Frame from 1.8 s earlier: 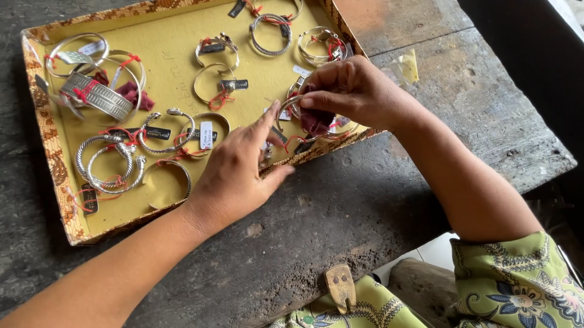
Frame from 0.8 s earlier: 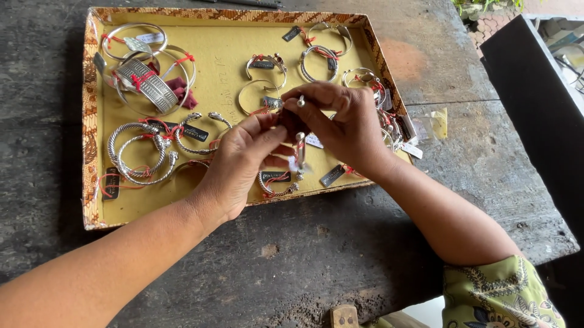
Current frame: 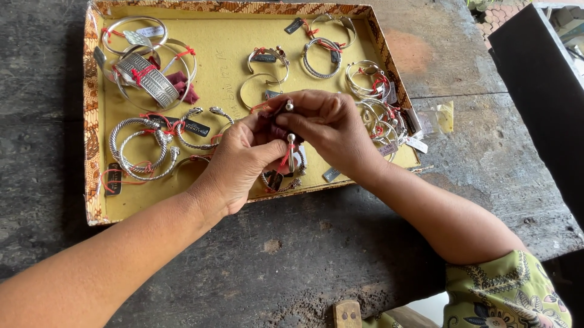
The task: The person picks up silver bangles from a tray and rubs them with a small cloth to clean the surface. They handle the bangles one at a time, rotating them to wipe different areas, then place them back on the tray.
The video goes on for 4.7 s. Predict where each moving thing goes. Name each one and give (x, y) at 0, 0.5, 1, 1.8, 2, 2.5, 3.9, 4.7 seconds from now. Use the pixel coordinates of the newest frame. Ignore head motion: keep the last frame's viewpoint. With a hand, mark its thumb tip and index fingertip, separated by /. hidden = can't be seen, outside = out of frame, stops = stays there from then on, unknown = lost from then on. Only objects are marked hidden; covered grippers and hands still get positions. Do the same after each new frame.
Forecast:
smooth silver open bangle with ball ends: (290, 134) (286, 138) (285, 133) (318, 159) (319, 163) (325, 160) (327, 143) (324, 155)
small maroon polishing cloth: (279, 126) (292, 121) (279, 115) (338, 138) (332, 141) (326, 148) (337, 119) hidden
left hand: (291, 144)/(292, 112) (298, 145)/(291, 144) (280, 135)/(287, 129) (326, 158)/(324, 167) (324, 162)/(322, 166) (321, 168)/(325, 165) (321, 157)/(311, 154) (323, 158)/(321, 162)
right hand: (277, 119)/(266, 106) (290, 102)/(280, 92) (279, 119)/(268, 111) (349, 126)/(337, 117) (331, 132)/(332, 116) (321, 137)/(318, 127) (347, 141)/(334, 131) (324, 149)/(318, 133)

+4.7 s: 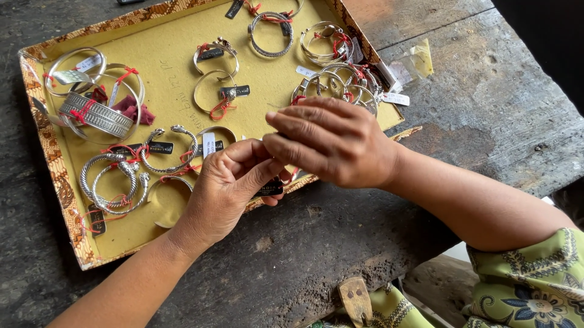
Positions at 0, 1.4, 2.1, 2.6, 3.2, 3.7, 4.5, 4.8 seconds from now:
smooth silver open bangle with ball ends: (280, 159) (278, 155) (286, 139) (276, 146) (281, 137) (280, 154) (276, 141) (275, 152)
small maroon polishing cloth: hidden hidden (287, 114) (295, 114) (304, 113) hidden hidden hidden
left hand: (281, 162)/(285, 164) (279, 157)/(284, 177) (282, 166)/(302, 176) (273, 154)/(286, 175) (262, 149)/(278, 168) (276, 161)/(295, 162) (273, 159)/(289, 174) (275, 155)/(283, 180)
right hand: (275, 156)/(264, 140) (286, 152)/(263, 134) (288, 111)/(279, 108) (272, 139)/(265, 123) (303, 128)/(288, 121) (288, 161)/(262, 146) (281, 125)/(268, 111) (277, 149)/(258, 132)

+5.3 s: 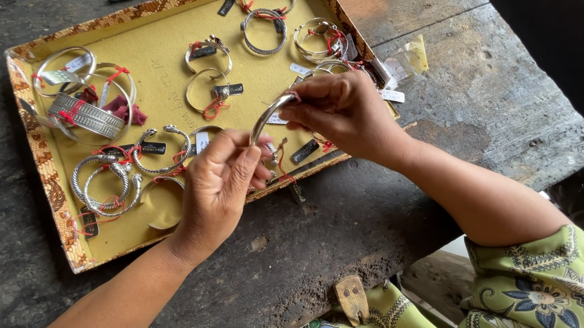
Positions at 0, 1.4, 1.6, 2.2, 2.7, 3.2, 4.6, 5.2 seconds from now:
smooth silver open bangle with ball ends: (272, 126) (276, 149) (269, 148) (273, 149) (274, 146) (270, 151) (265, 149) (265, 142)
small maroon polishing cloth: (295, 97) (256, 144) (255, 126) (259, 124) (251, 138) hidden (242, 125) (262, 117)
left hand: (255, 151)/(269, 143) (274, 156)/(278, 127) (275, 158)/(281, 135) (276, 159)/(282, 133) (258, 146)/(266, 116) (251, 141)/(258, 129) (273, 158)/(270, 138) (267, 152)/(269, 124)
right hand: (281, 116)/(276, 110) (260, 152)/(273, 146) (258, 127)/(271, 125) (258, 123)/(278, 120) (252, 146)/(268, 137) (253, 158)/(267, 144) (261, 123)/(277, 124) (268, 113)/(288, 108)

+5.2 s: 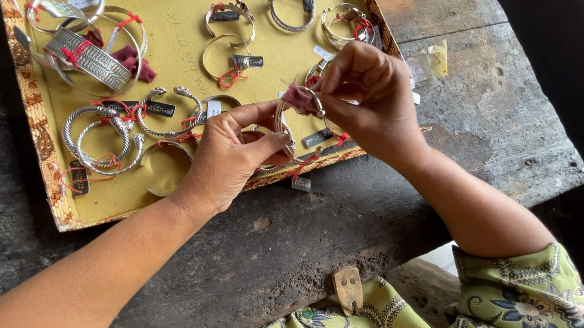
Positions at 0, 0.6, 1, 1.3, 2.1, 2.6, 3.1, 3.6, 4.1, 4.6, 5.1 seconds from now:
smooth silver open bangle with ball ends: (294, 126) (291, 125) (287, 119) (290, 128) (287, 140) (298, 124) (294, 131) (297, 127) (291, 141) (307, 125) (310, 128)
small maroon polishing cloth: (298, 98) (300, 111) (286, 124) (289, 116) (274, 140) (293, 90) (284, 123) (292, 97) (277, 140) (306, 81) (310, 92)
left hand: (293, 136)/(296, 107) (301, 141)/(299, 128) (301, 137)/(304, 135) (301, 142)/(296, 152) (299, 149)/(276, 161) (306, 150)/(310, 145) (304, 151)/(294, 154) (307, 151)/(309, 145) (304, 147)/(305, 146) (313, 156)/(313, 150) (309, 154)/(309, 143)
right hand: (305, 95)/(329, 94) (303, 108)/(307, 100) (295, 115)/(292, 111) (293, 106)/(294, 113) (278, 137)/(284, 139) (295, 99)/(296, 101) (289, 118)/(289, 122) (300, 102)/(300, 100) (284, 135)/(285, 140) (314, 83)/(318, 87) (318, 92)/(321, 94)

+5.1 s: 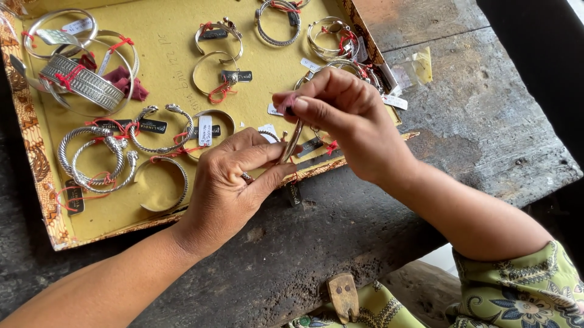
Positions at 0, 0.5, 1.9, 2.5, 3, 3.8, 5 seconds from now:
smooth silver open bangle with ball ends: (292, 140) (269, 161) (271, 143) (279, 134) (263, 134) (251, 121) (217, 139)
small maroon polishing cloth: (287, 107) (267, 156) (270, 129) (280, 94) (248, 93) (288, 131) hidden
left hand: (293, 165)/(292, 155) (285, 164)/(271, 167) (279, 152)/(275, 144) (270, 145)/(285, 136) (266, 140)/(274, 129) (229, 113)/(225, 71) (177, 87)/(227, 115)
right hand: (295, 107)/(298, 108) (276, 149)/(277, 154) (283, 127)/(270, 118) (293, 105)/(276, 80) (289, 118)/(253, 98) (262, 142)/(257, 114) (233, 128)/(204, 100)

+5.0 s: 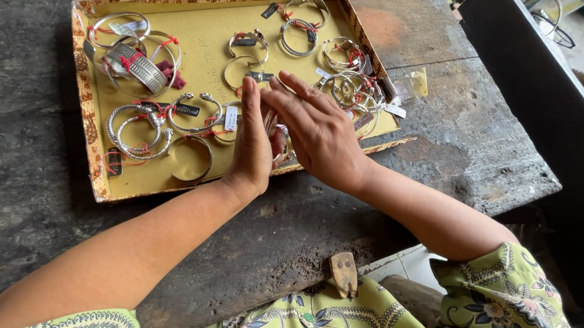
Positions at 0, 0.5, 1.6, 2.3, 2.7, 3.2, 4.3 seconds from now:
smooth silver open bangle with ball ends: (271, 126) (280, 141) (281, 135) (281, 136) (286, 140) (317, 127) (309, 133)
left hand: (248, 79)/(280, 108) (270, 90)/(319, 103) (262, 86)/(291, 133) (249, 91)/(305, 111) (261, 90)/(293, 139) (330, 142)/(326, 96) (325, 142)/(326, 118)
right hand: (285, 118)/(266, 91) (286, 140)/(265, 112) (292, 120)/(276, 101) (294, 115)/(289, 104) (309, 121)/(278, 115) (325, 99)/(305, 100) (309, 115)/(293, 96)

